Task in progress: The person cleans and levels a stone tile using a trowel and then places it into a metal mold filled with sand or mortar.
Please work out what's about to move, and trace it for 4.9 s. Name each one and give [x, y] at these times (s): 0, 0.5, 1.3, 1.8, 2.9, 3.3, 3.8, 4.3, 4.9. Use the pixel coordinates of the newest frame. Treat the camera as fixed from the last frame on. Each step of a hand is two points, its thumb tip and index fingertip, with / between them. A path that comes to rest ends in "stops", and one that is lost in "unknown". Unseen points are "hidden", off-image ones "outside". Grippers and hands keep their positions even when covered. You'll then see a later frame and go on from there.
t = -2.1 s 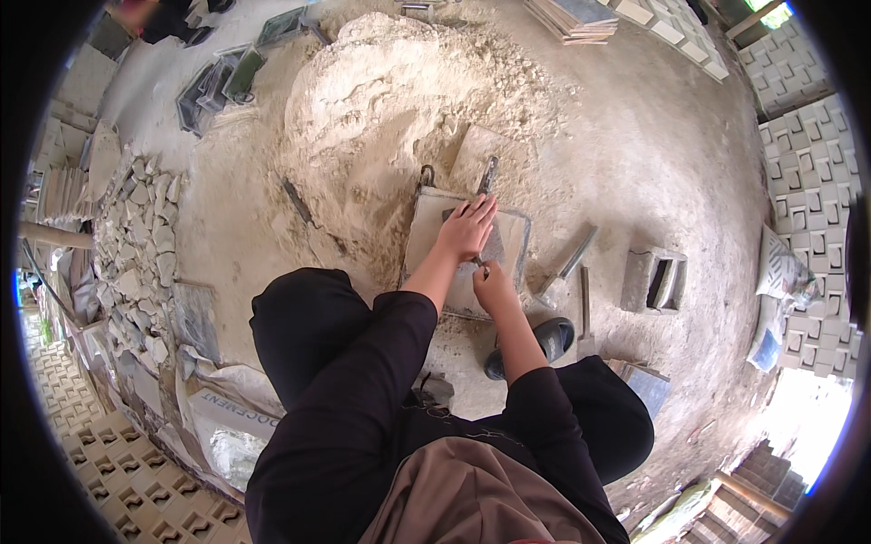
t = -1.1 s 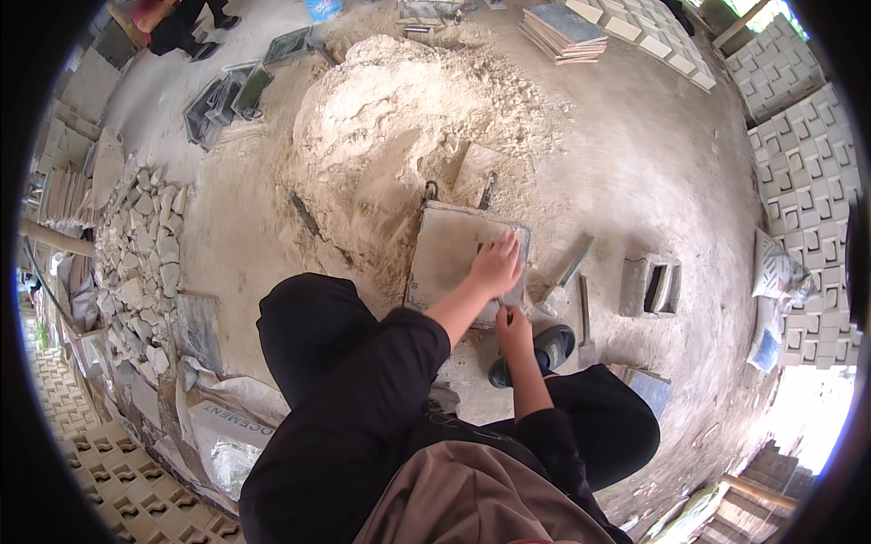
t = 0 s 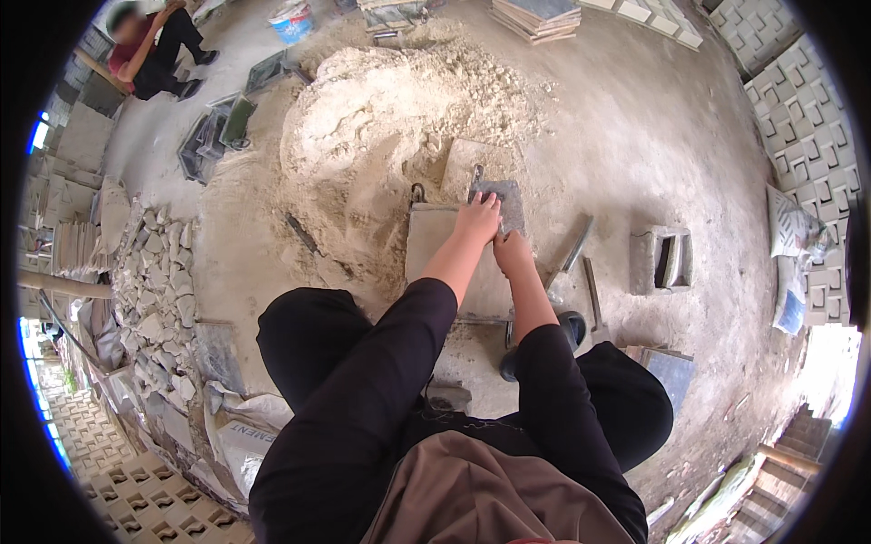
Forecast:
flat rectangular metal trowel with dark handle: [505, 211] [487, 267] [487, 235] [480, 208] [496, 226] [464, 257] [525, 233] [502, 252] [477, 266]
left hand: [498, 217]/[497, 203] [459, 293]/[472, 269] [465, 262]/[478, 239] [462, 229]/[471, 213] [394, 247]/[403, 220] [408, 256]/[415, 233] [411, 255]/[420, 231] [412, 253]/[424, 228] [411, 246]/[421, 220]
right hand: [501, 235]/[507, 237] [484, 292]/[484, 290] [492, 267]/[487, 257] [491, 236]/[487, 224] [509, 253]/[503, 241] [487, 280]/[486, 274] [539, 255]/[541, 250] [504, 276]/[504, 266] [494, 296]/[496, 289]

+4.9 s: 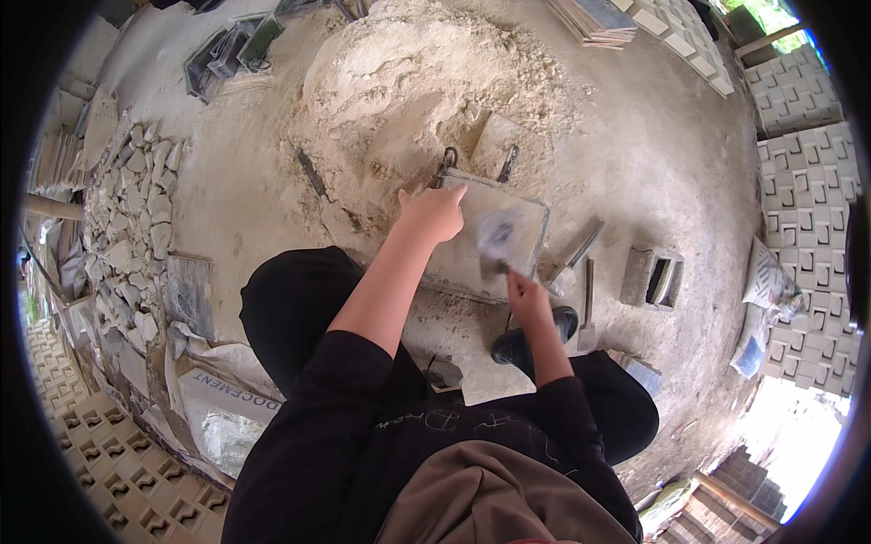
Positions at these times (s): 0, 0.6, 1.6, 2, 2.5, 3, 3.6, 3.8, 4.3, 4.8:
flat rectangular metal trowel with dark handle: [499, 245] [486, 275] [462, 281] [485, 208] [481, 218] [471, 236] [471, 244] [472, 247] [472, 253] [500, 201]
left hand: [450, 212]/[462, 187] [466, 207]/[474, 186] [465, 205]/[475, 184] [457, 196]/[465, 175] [460, 195]/[467, 175] [452, 180]/[448, 158] [456, 160]/[452, 138] stops
right hand: [512, 279]/[512, 272] [492, 309]/[492, 297] [461, 320]/[456, 299] [482, 235]/[484, 222] [466, 236]/[465, 234] [504, 258]/[495, 242] [470, 189]/[488, 194] [480, 192]/[494, 197] [489, 233]/[499, 229] [510, 196]/[526, 201]

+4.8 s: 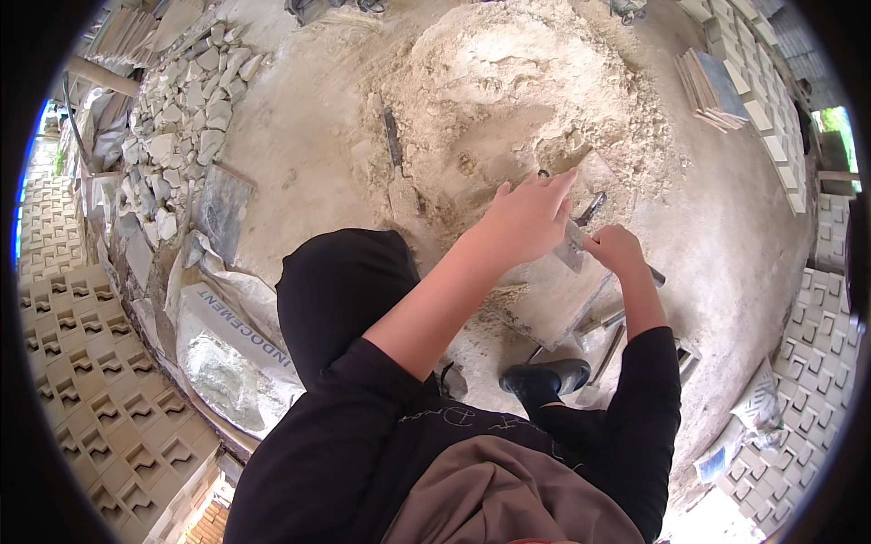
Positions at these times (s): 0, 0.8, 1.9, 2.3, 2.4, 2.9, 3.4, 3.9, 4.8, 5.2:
flat rectangular metal trowel with dark handle: [574, 245] [526, 288] [515, 267] [514, 258] [519, 258] [573, 286] [527, 257] [546, 235] [521, 233] [533, 266]
left hand: [567, 203]/[569, 171] [530, 247]/[537, 222] [478, 284]/[501, 266] [469, 262]/[499, 256] [478, 257]/[508, 251] [536, 244]/[574, 226] [494, 279]/[510, 262] [498, 237]/[517, 220] [490, 244]/[506, 221] [494, 242]/[520, 220]
right hand: [587, 245]/[597, 254] [513, 321]/[517, 303] [497, 300]/[495, 281] [496, 293]/[496, 275] [499, 289]/[498, 272] [555, 303]/[566, 289] [501, 281]/[519, 267] [531, 260]/[539, 246] [501, 256]/[510, 241] [518, 290]/[523, 271]

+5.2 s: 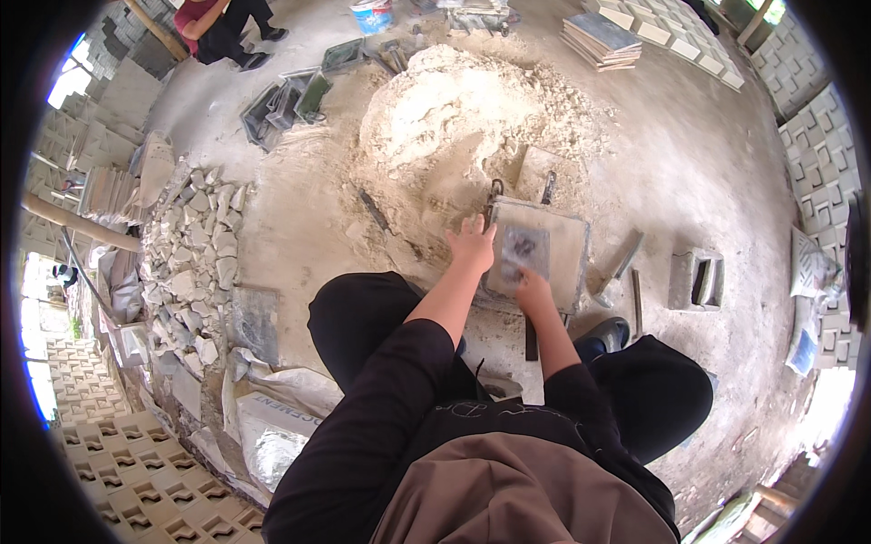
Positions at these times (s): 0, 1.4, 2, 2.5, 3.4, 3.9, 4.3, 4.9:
flat rectangular metal trowel with dark handle: [524, 257] [513, 267] [521, 199] [543, 287] [558, 191] [519, 274] [524, 227] [547, 227]
left hand: [483, 252]/[495, 226] [489, 249]/[487, 225] [486, 247]/[482, 227] [494, 255]/[490, 232] [493, 262]/[491, 232] [500, 252]/[503, 231] [513, 259]/[517, 239] [507, 260]/[507, 236]
right hand: [522, 281]/[520, 266] [507, 304]/[502, 284] [514, 218]/[513, 209] [542, 309]/[536, 295] [544, 214]/[540, 208] [522, 299]/[511, 287] [531, 251]/[521, 240] [553, 250]/[544, 243]

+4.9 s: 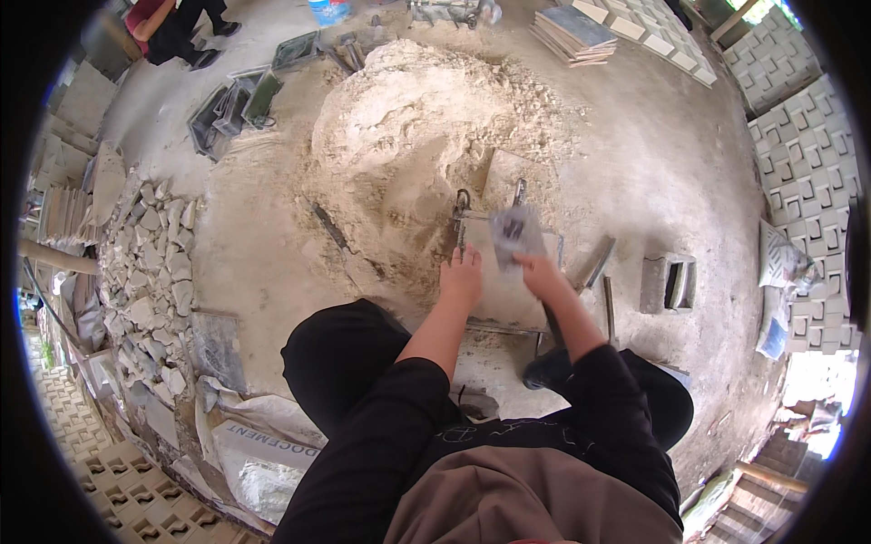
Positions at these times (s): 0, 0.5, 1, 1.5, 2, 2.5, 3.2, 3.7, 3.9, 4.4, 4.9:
flat rectangular metal trowel with dark handle: [517, 241] [522, 262] [539, 245] [538, 294] [552, 212] [478, 302] [471, 168] [415, 188] [412, 181] [365, 159] [277, 254]
left hand: [474, 276]/[473, 250] [474, 280]/[479, 255] [474, 279]/[477, 255] [480, 288]/[486, 265] [471, 281]/[475, 259] [446, 281]/[437, 261] [432, 223]/[424, 228] [377, 238]/[386, 240] [375, 228]/[383, 232] [292, 172]/[305, 180] [270, 300]/[278, 295]
right hand: [524, 265]/[513, 257] [518, 283]/[512, 268] [543, 271]/[538, 262] [537, 314]/[532, 304] [551, 235]/[545, 228] [479, 334]/[474, 319] [459, 188]/[454, 182] [409, 221]/[413, 209] [461, 249]/[458, 242] [615, 320]/[610, 304] [601, 327]/[594, 315]

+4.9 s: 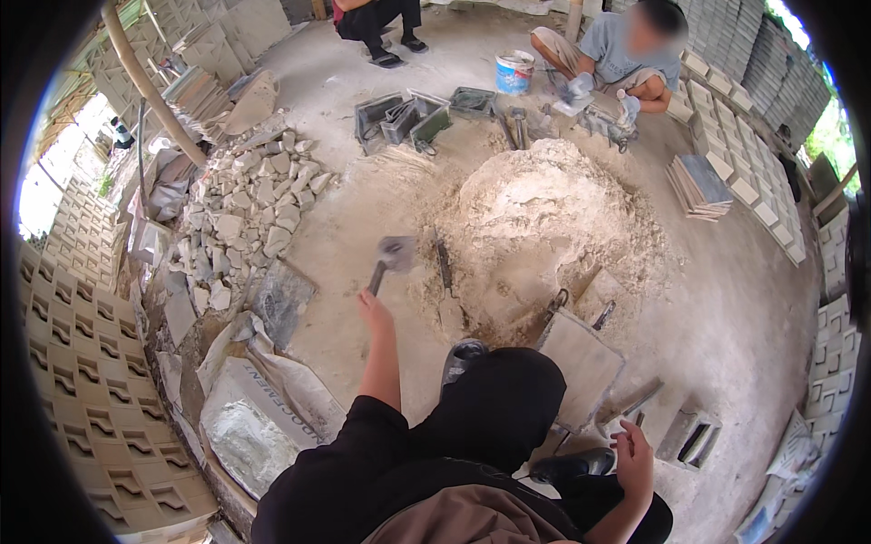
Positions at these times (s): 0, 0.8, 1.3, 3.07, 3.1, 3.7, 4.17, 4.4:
flat rectangular metal trowel with dark handle: [391, 258] [388, 267] [431, 301] hidden hidden hidden hidden hidden
hammer with flat dark head and thin brown handle: [637, 404] [637, 404] [637, 404] [629, 406] [631, 401] [630, 385] [614, 395] [617, 395]
dark blue-grey square plate: [657, 521] [657, 521] [657, 521] [658, 533] [658, 533] [670, 535] stops
left hand: [364, 290]/[372, 291] [397, 308]/[400, 306] [437, 217]/[433, 204] [628, 406]/[631, 401] [628, 399]/[632, 394] [597, 382]/[631, 376] [599, 383]/[619, 382] [605, 383]/[624, 382]
right hand: [626, 438]/[624, 427] outside outside outside stops

